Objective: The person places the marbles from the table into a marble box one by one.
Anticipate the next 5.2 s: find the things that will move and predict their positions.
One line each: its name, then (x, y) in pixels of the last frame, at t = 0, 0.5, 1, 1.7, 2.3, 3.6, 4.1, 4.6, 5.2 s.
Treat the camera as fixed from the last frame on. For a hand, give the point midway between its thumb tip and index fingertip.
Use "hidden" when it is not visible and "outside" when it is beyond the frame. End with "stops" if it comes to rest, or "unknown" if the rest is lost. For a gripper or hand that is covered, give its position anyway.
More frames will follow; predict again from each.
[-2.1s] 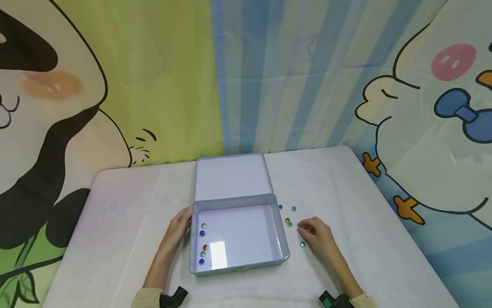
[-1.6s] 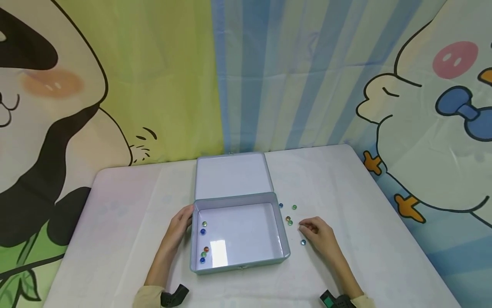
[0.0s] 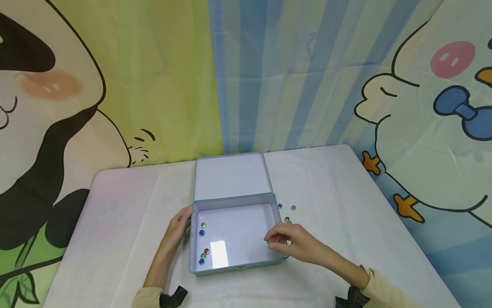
pale green glass marble: (268, 241) (236, 221) (223, 219) (204, 264) stops
right hand: (265, 246) (233, 224) (220, 224) (223, 221) (285, 238) (288, 224) (284, 221) stops

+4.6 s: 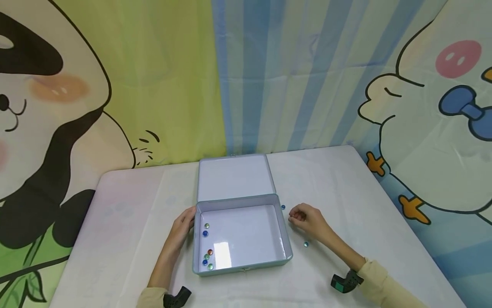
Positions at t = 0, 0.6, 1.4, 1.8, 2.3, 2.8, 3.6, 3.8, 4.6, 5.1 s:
amber glass marble: (291, 217) (287, 218) (279, 228) (265, 238) (237, 220) (223, 223) (213, 256) stops
right hand: (290, 219) (287, 220) (278, 232) (263, 243) (235, 223) (221, 226) (231, 222) (258, 225) (307, 246) (301, 247)

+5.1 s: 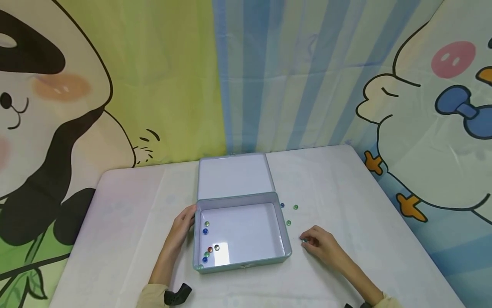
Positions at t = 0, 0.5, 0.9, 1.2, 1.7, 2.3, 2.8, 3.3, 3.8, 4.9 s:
light blue glass marble: (304, 241) (304, 240) (299, 245) (297, 249) (295, 255) (284, 267) (260, 260) (233, 218) (226, 220) (216, 240)
right hand: (301, 245) (301, 244) (297, 248) (295, 251) (293, 258) (281, 271) (258, 264) (230, 222) (222, 222) (225, 221)

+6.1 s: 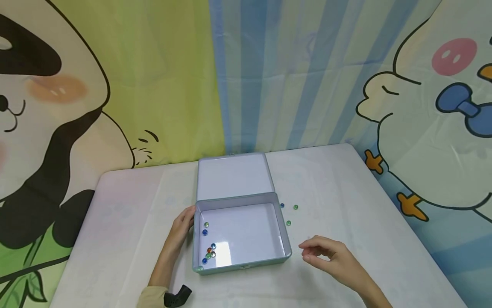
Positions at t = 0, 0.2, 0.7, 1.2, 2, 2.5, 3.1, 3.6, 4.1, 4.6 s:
green glass marble: (288, 222) (288, 222) (288, 222) (288, 224) (290, 224) (297, 223) (287, 251) (267, 237) (234, 224) (228, 221)
right hand: (301, 254) (301, 249) (288, 230) (287, 228) (288, 225) (295, 225) (286, 255) (262, 242) (231, 227) (224, 224)

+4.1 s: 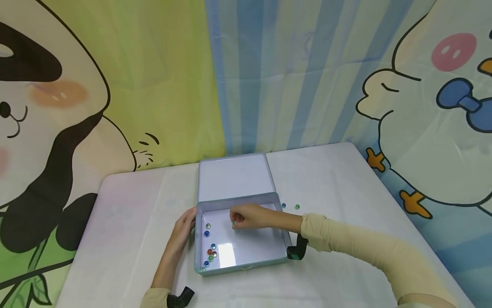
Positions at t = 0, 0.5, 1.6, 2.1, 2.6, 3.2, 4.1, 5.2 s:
green glass marble: (234, 224) (228, 222) (214, 258) stops
green glass marble: (297, 206) (297, 206) (297, 206) (297, 206) (297, 206) (297, 206) (297, 204) (282, 236)
right hand: (232, 228) (226, 225) (270, 243) (297, 256) (299, 253) (297, 207) (296, 205) (280, 242)

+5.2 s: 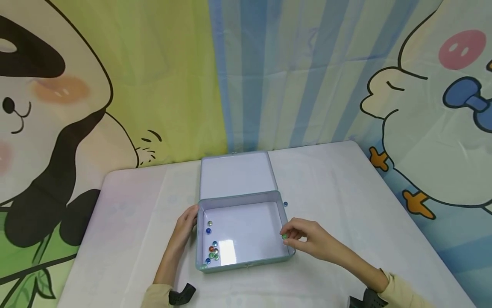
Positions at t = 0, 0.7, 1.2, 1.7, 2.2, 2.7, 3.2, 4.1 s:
green glass marble: (284, 236) (264, 228) (228, 217) (222, 217) (220, 233) stops
right hand: (282, 241) (260, 233) (226, 223) (220, 224) (223, 223) (278, 263) (306, 248) (282, 203)

